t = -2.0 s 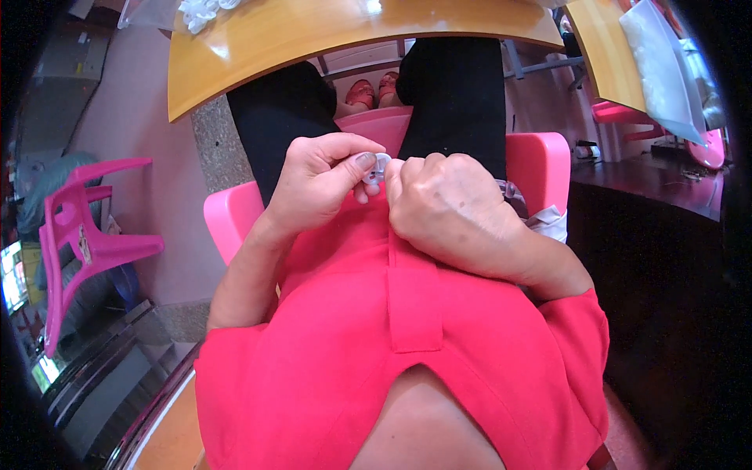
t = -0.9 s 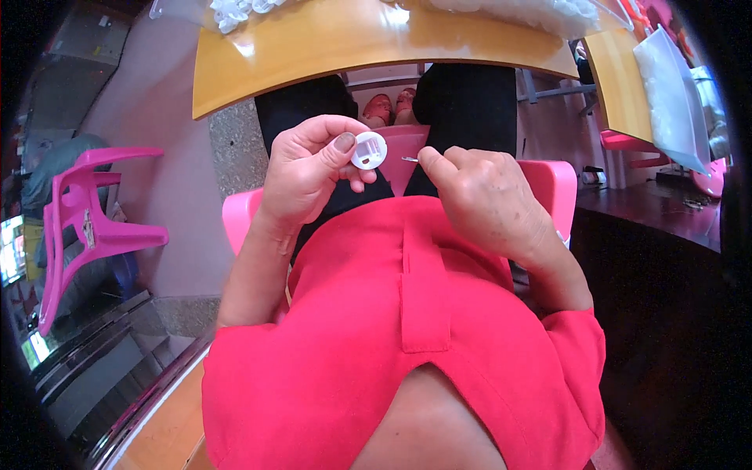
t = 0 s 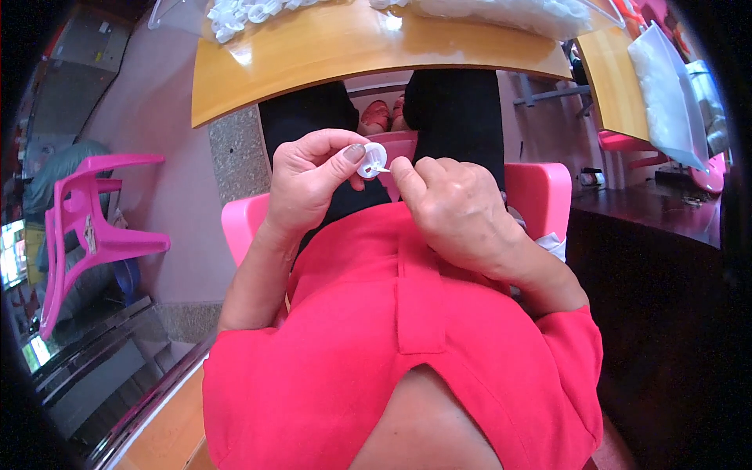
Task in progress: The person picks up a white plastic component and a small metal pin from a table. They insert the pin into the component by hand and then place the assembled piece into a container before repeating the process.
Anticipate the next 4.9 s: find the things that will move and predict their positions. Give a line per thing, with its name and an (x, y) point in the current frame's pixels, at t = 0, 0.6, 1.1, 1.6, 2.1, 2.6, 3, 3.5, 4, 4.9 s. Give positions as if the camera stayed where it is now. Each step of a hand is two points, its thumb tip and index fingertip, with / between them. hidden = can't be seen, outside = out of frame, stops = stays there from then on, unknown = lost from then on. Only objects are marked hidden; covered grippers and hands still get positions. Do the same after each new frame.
thin metal pin tool: (385, 170) (388, 177) (397, 178) (396, 154) (401, 153) (406, 124) (399, 130) (408, 145) (410, 132) (373, 165)
round white plastic component: (371, 160) (383, 172) (389, 170) outside hidden hidden hidden hidden hidden hidden
round white plastic component: hidden hidden hidden outside (378, 17) (375, 48) (389, 146) (380, 164) (390, 166) (336, 154)
left hand: (359, 150)/(369, 145) (374, 161)/(383, 157) (381, 161)/(388, 158) outside (381, 11)/outside (378, 58)/(375, 49) (389, 145)/(394, 133) (382, 167)/(390, 137) (367, 157)/(388, 144) (324, 176)/(337, 125)
right hand: (417, 192)/(409, 168) (417, 193)/(415, 167) (419, 192)/(420, 181) (429, 179)/(424, 161) (427, 176)/(426, 164) (421, 150)/(414, 129) (394, 159)/(390, 153) (398, 163)/(387, 164) (404, 154)/(398, 149) (395, 186)/(391, 167)

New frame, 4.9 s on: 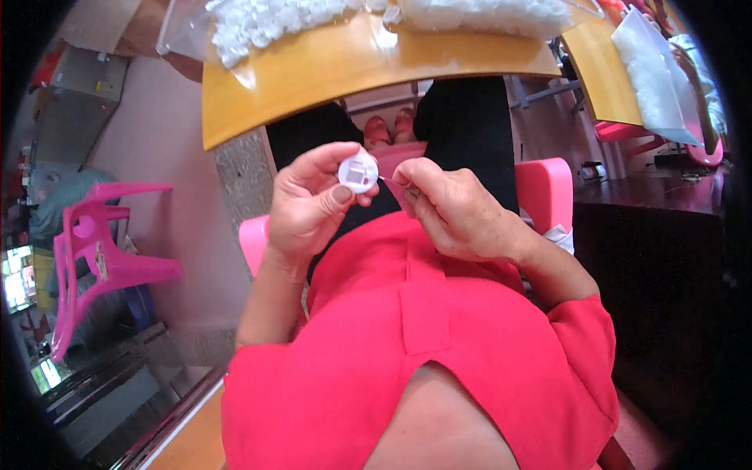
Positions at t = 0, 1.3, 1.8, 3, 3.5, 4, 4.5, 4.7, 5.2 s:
thin metal pin tool: (389, 181) (395, 190) (397, 180) (401, 196) (411, 203) (407, 192) (409, 198) (403, 182) (398, 180)
round white plastic component: (358, 173) (379, 191) (379, 182) (393, 196) (406, 201) (401, 196) (402, 199) (394, 184) (385, 179)
left hand: (346, 194)/(353, 146) (374, 205)/(379, 163) (374, 196)/(380, 159) (392, 206)/(395, 176) (399, 210)/(404, 179) (391, 212)/(397, 174) (394, 211)/(399, 177) (388, 202)/(389, 165) (385, 198)/(379, 159)
right hand: (411, 199)/(406, 182) (428, 204)/(401, 184) (428, 203)/(403, 183) (428, 210)/(420, 182) (436, 214)/(438, 202) (439, 213)/(435, 195) (435, 212)/(433, 196) (433, 206)/(424, 192) (422, 197)/(407, 195)

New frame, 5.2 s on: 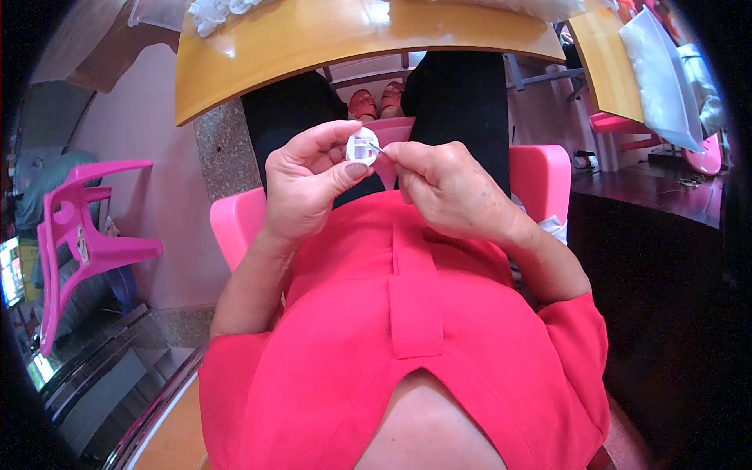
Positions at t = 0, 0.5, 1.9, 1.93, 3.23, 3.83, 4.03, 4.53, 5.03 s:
thin metal pin tool: (378, 149) (376, 154) (383, 172) (382, 171) (391, 160) (390, 169) (390, 168) (401, 132) (393, 133)
round white plastic component: (362, 147) (362, 147) (367, 159) (369, 159) (367, 154) (384, 162) (384, 162) (276, 10) hidden
left hand: (362, 169)/(358, 126) (365, 168)/(356, 126) (355, 171)/(368, 141) (354, 170)/(368, 142) (342, 144)/(371, 134) (371, 158)/(386, 144) (374, 157)/(387, 146) (265, 26)/(262, 4) outside
right hand: (405, 170)/(388, 167) (396, 176)/(383, 168) (430, 196)/(413, 175) (428, 197)/(411, 176) (425, 184)/(423, 172) (425, 190)/(422, 178) (423, 193)/(421, 179) (431, 160)/(431, 145) (424, 160)/(422, 146)

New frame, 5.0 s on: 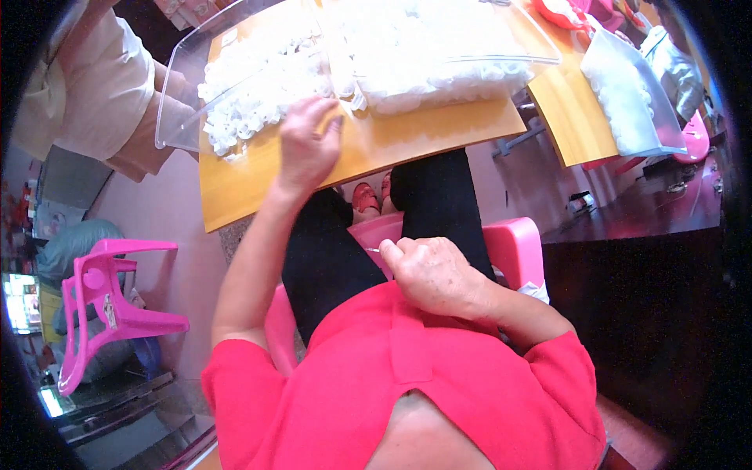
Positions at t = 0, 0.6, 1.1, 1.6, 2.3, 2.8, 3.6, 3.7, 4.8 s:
thin metal pin tool: (375, 250) (371, 266) (374, 244) (373, 264) (355, 260) (359, 268) (365, 257) (367, 257) (373, 272)
round white plastic component: (358, 102) (353, 116) (351, 249) (351, 272) (340, 262) (346, 265) (351, 260) (352, 261) (362, 276)
left hand: (338, 121)/(334, 104) (353, 122)/(347, 120) (356, 262)/(351, 254) (354, 288)/(342, 250) (334, 278)/(335, 243) (342, 281)/(341, 245) (349, 272)/(349, 243) (350, 273)/(350, 243) (363, 288)/(366, 265)
right hand: (401, 267)/(398, 257) (395, 283)/(396, 273) (373, 264)/(367, 259) (365, 279)/(364, 285) (376, 275)/(368, 263) (380, 283)/(371, 275) (390, 277)/(377, 256) (391, 278)/(378, 255) (403, 285)/(390, 273)

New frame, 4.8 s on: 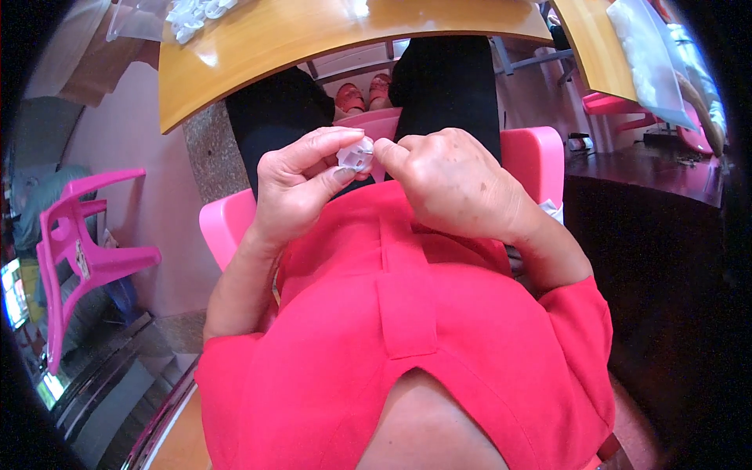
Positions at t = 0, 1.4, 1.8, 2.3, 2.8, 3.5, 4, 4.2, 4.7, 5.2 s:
thin metal pin tool: (370, 152) (374, 156) (360, 134) (356, 142) (359, 140) (359, 142) (360, 150) (366, 164) (371, 159) (368, 156)
round white plastic component: (356, 155) (363, 159) (343, 132) (342, 134) (345, 136) (344, 136) (350, 145) (356, 153) (361, 148) (353, 148)
left hand: (356, 172)/(362, 138) (359, 171)/(362, 130) (346, 154)/(337, 109) (349, 154)/(341, 113) (350, 158)/(344, 115) (353, 157)/(343, 115) (360, 159)/(356, 127) (365, 166)/(366, 136) (359, 162)/(361, 132) (341, 161)/(356, 126)
right hand: (410, 172)/(394, 154) (404, 172)/(403, 158) (381, 150)/(366, 151) (380, 162)/(368, 157) (389, 170)/(382, 155) (381, 170)/(382, 159) (387, 170)/(386, 150) (390, 176)/(393, 159) (408, 178)/(400, 154) (410, 179)/(397, 150)

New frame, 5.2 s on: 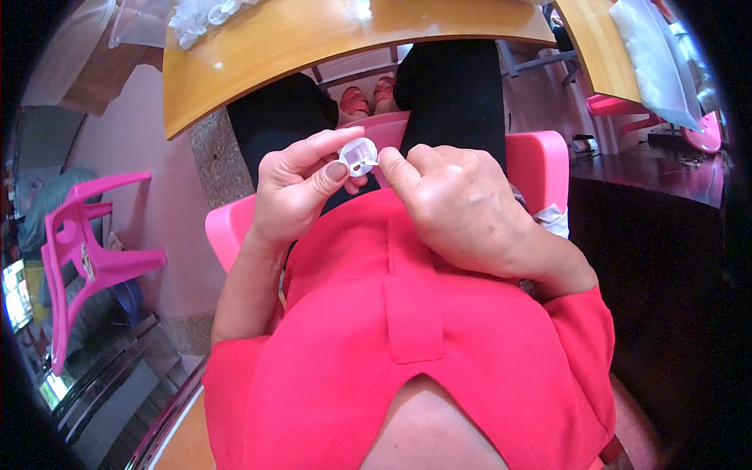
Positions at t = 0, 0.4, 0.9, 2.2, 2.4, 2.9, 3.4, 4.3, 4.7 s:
thin metal pin tool: (374, 163) (377, 172) (376, 145) (397, 112) (400, 106) (409, 111) (401, 116) (370, 69) (359, 59)
round white plastic component: hidden hidden hidden outside hidden hidden hidden hidden (336, 85)
left hand: (346, 170)/(361, 134) (368, 183)/(378, 151) (335, 150)/(354, 124) outside unknown
right hand: (416, 186)/(402, 158) (419, 189)/(408, 171) (416, 175)/(407, 160) (412, 126)/(401, 122) (415, 117)/(406, 116) (424, 125)/(410, 120) (411, 128)/(410, 139) (375, 85)/(364, 95) (361, 77)/(347, 81)

